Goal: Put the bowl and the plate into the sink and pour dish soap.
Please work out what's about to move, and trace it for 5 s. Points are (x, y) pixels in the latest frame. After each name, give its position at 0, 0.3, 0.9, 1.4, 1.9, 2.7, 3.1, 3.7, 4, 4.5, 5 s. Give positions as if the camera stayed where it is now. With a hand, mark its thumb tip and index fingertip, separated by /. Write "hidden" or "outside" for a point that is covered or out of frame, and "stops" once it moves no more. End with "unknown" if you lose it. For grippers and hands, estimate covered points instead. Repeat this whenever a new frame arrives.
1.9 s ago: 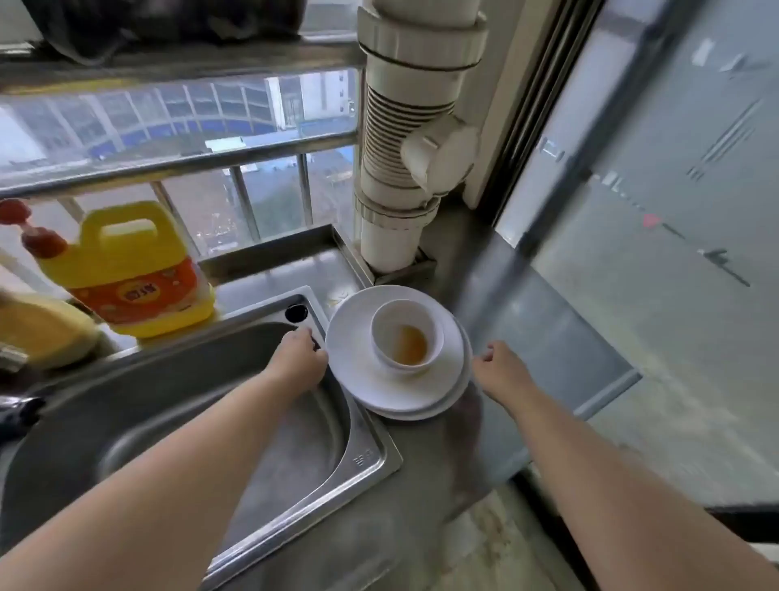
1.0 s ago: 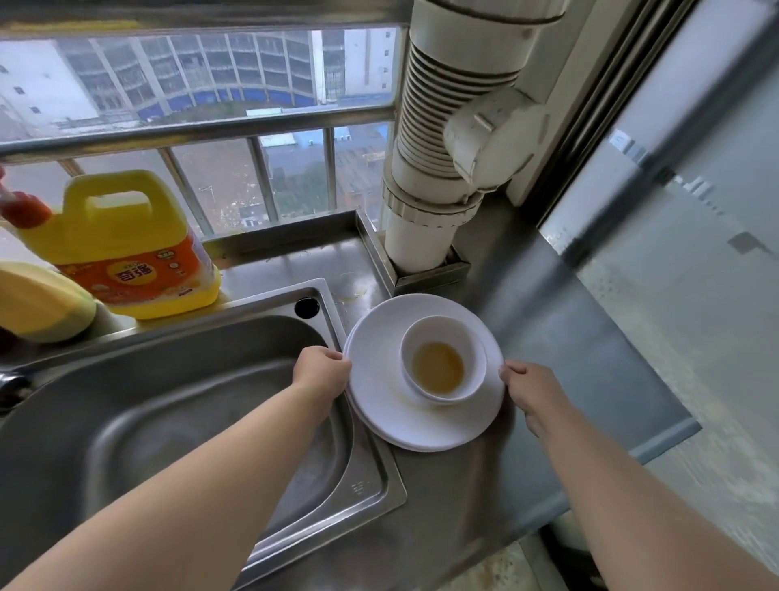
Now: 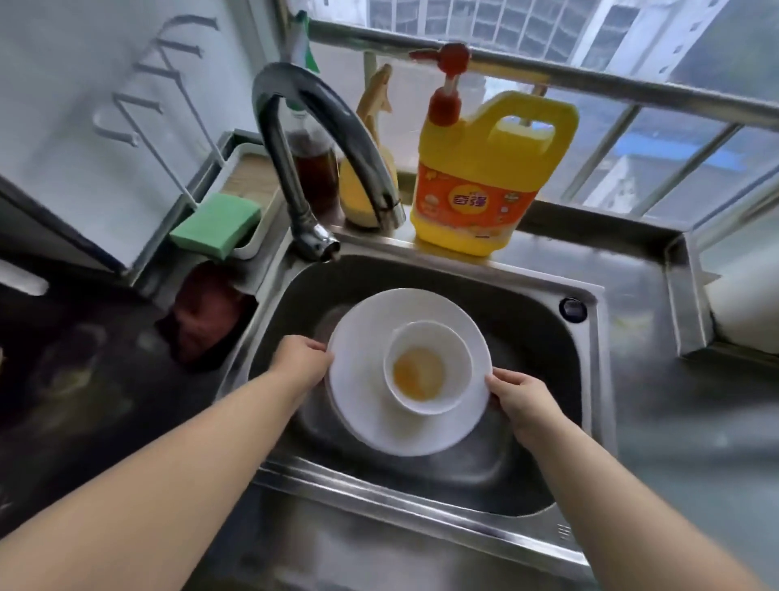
stack of white plates: (409, 372) (399, 383) (390, 389) (384, 386) (384, 386) (384, 386) (384, 386) (384, 386) (384, 386) (384, 386) (383, 378)
small white bowl: (427, 367) (413, 381) (399, 392) (394, 381) stops
yellow dish soap pump bottle: (481, 180) (481, 180) (481, 180) (481, 180) (481, 180) (509, 207) (530, 368) (473, 415) (469, 422) (477, 426) (474, 419)
left hand: (334, 357)/(329, 350) (331, 363)/(318, 361) (323, 365)/(318, 363) (336, 359)/(337, 342) (381, 281)/(387, 277) (384, 299)/(393, 298) (391, 368)/(398, 369) (356, 410)/(363, 408) (354, 409)/(361, 407) (362, 412)/(370, 411) (320, 379)/(321, 374)
right hand: (480, 377)/(478, 373) (461, 385)/(466, 388) (450, 403)/(453, 400) (464, 387)/(469, 375) (546, 198)/(544, 188) (529, 159)/(548, 153) (522, 295)/(539, 301) (443, 351)/(462, 358) (448, 363)/(458, 366) (475, 386)/(477, 377) (468, 380)/(477, 370)

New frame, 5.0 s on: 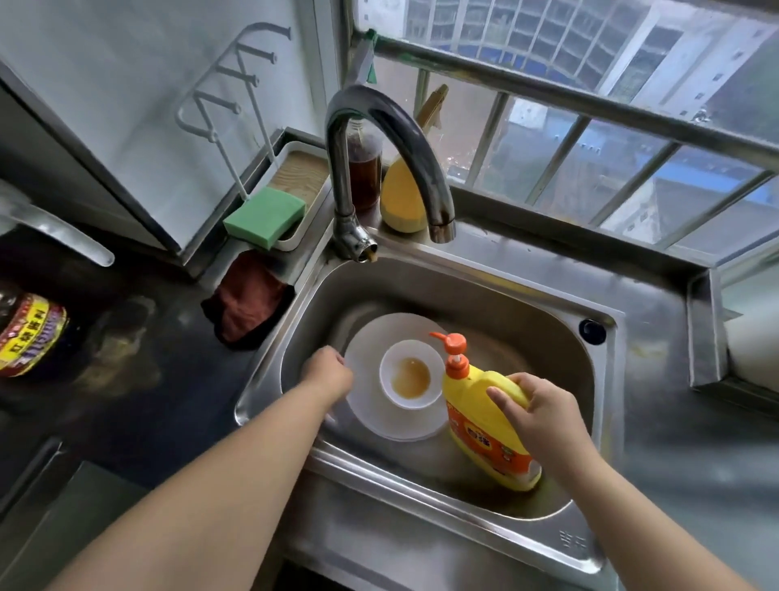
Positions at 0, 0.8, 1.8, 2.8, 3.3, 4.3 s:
stack of white plates: (402, 377) (406, 381) (392, 368) (391, 362) stops
small white bowl: (411, 373) (413, 382) (404, 372) (400, 359) stops
yellow dish soap pump bottle: (489, 424) (514, 389) (510, 394) (478, 440) (483, 437) (470, 441)
left hand: (345, 370)/(346, 366) (356, 348)/(354, 348) (341, 344)/(342, 346) (441, 364)/(444, 394) (442, 360)/(447, 392) (406, 380)/(423, 420)
right hand: (489, 387)/(496, 379) (546, 389)/(544, 365) (525, 390)/(529, 380) (469, 418)/(477, 410) (478, 413)/(488, 414) (447, 423)/(459, 418)

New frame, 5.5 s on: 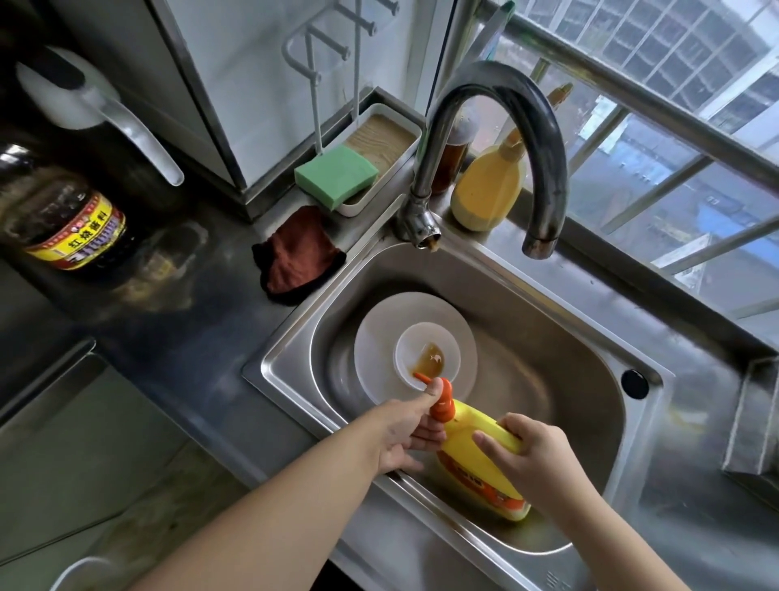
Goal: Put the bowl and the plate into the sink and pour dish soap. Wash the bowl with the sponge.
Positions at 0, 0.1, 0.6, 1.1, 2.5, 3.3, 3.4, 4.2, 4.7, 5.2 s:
yellow dish soap pump bottle: (482, 458) (482, 458) (487, 454) (515, 447) (639, 320) (676, 250) (683, 265) stops
left hand: (442, 383)/(447, 431) (444, 387)/(448, 433) (467, 375)/(465, 418) (531, 355)/(486, 373) (443, 294)/(438, 302) (409, 297)/(407, 305) (417, 302)/(415, 311) (376, 307)/(376, 315) (302, 178)/(287, 188) (330, 173)/(316, 189)
right hand: (472, 433)/(487, 438) (472, 438)/(486, 441) (492, 433)/(504, 444) (533, 409)/(541, 420) (704, 290)/(706, 292) (759, 178)/(760, 206) (769, 208)/(765, 230) (525, 350)/(530, 323) (397, 297)/(401, 279) (387, 298)/(389, 283)

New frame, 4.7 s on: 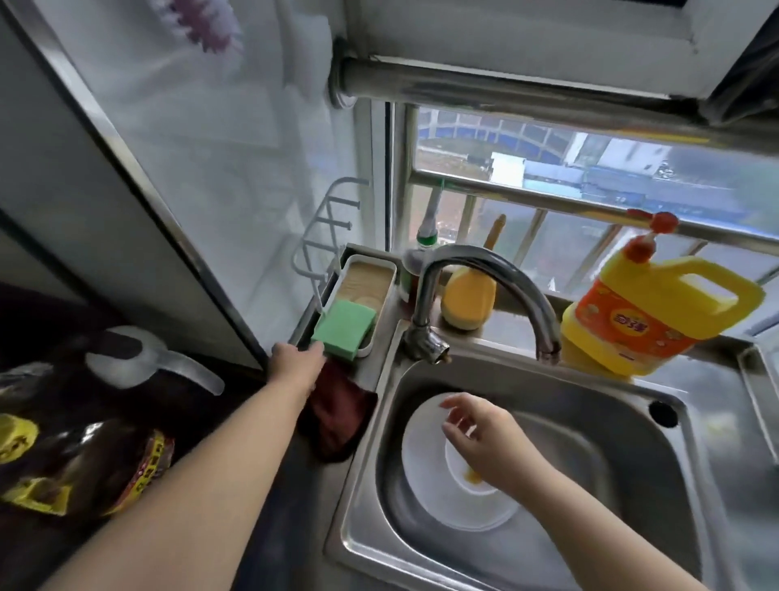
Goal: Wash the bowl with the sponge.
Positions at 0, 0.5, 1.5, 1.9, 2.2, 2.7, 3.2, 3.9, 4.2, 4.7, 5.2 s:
small white bowl: (472, 465) (472, 465) (472, 465) (472, 465) (475, 459) (463, 462) (478, 470) (493, 441) (478, 445) (489, 463) (494, 470)
green sponge: (344, 328) (349, 326) (517, 472) (552, 493) (559, 512) (564, 516) (568, 532) (575, 519) (568, 520) (500, 494) (510, 493)
left hand: (318, 343)/(306, 355) (336, 328)/(327, 343) (489, 489)/(482, 484) (456, 449)/(442, 442) (446, 440)/(448, 437) (432, 447)/(430, 437) (447, 449)/(449, 442) (472, 435)/(482, 434) (444, 440)/(466, 407) (456, 459)/(462, 449) (471, 468)/(469, 443)
right hand: (443, 422)/(438, 404) (434, 426)/(428, 410) (543, 444)/(493, 452) (562, 472)/(535, 479) (564, 491)/(545, 496) (569, 491)/(551, 495) (572, 506)/(555, 509) (579, 491)/(562, 495) (566, 487)/(559, 492) (488, 503)/(492, 465) (496, 503)/(500, 466)

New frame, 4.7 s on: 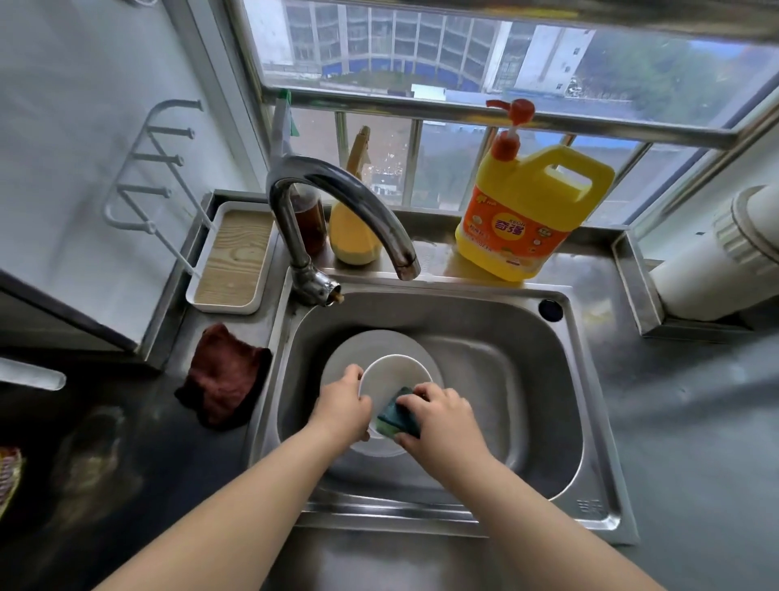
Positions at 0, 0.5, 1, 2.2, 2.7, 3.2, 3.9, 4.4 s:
small white bowl: (396, 390) (399, 395) (400, 407) (407, 395) (411, 383) (414, 371) (404, 379) (416, 368)
green sponge: (400, 417) (409, 413) (410, 424) (420, 390) (421, 426) (419, 402) (407, 412) (419, 394)
left hand: (361, 394)/(368, 383) (375, 399)/(373, 376) (389, 387)/(398, 363) (395, 371)/(416, 356) (401, 359)/(400, 340) (400, 345)/(404, 330) (395, 340)/(401, 353) (401, 359)/(397, 332)
right hand: (393, 427)/(397, 391) (399, 425)/(404, 390) (422, 441)/(402, 430) (442, 422)/(419, 407) (407, 397)/(404, 387) (406, 381)/(400, 358) (397, 434)/(380, 380) (402, 398)/(395, 368)

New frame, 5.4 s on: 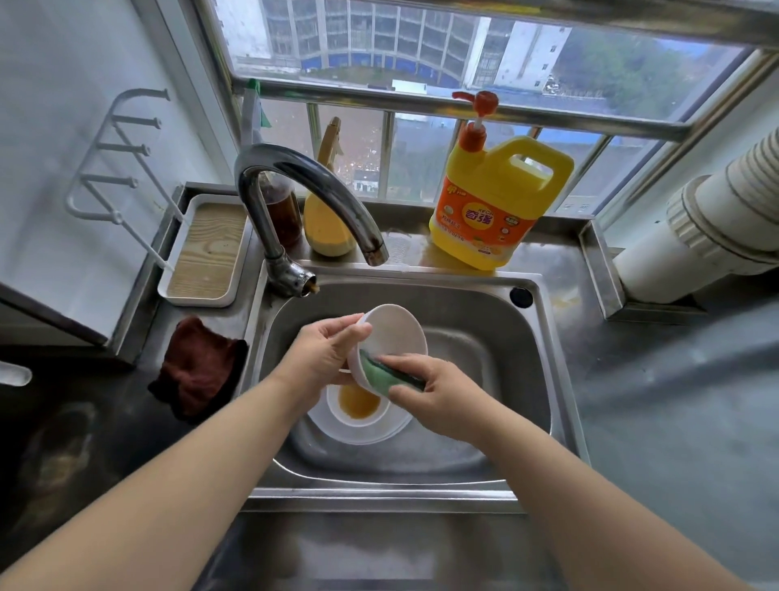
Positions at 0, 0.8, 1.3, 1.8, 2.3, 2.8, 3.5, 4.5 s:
small white bowl: (388, 347) (388, 338) (378, 359) (384, 346) (377, 360) (379, 368) (373, 353) (390, 358)
green sponge: (388, 375) (391, 365) (380, 385) (386, 371) (379, 386) (395, 400) (421, 360) (417, 400)
left hand: (372, 327)/(376, 319) (377, 345)/(381, 342) (380, 320)/(382, 334) (372, 349)/(374, 350) (367, 326)/(374, 336) (370, 352)/(379, 339) (354, 330)/(360, 332) (392, 363)/(386, 367)
right hand: (386, 387)/(369, 357) (380, 356)/(372, 335) (385, 388)/(361, 363) (376, 374)/(367, 349) (387, 387)/(363, 366) (404, 408)/(372, 389) (429, 371)/(414, 335) (428, 401)/(401, 346)

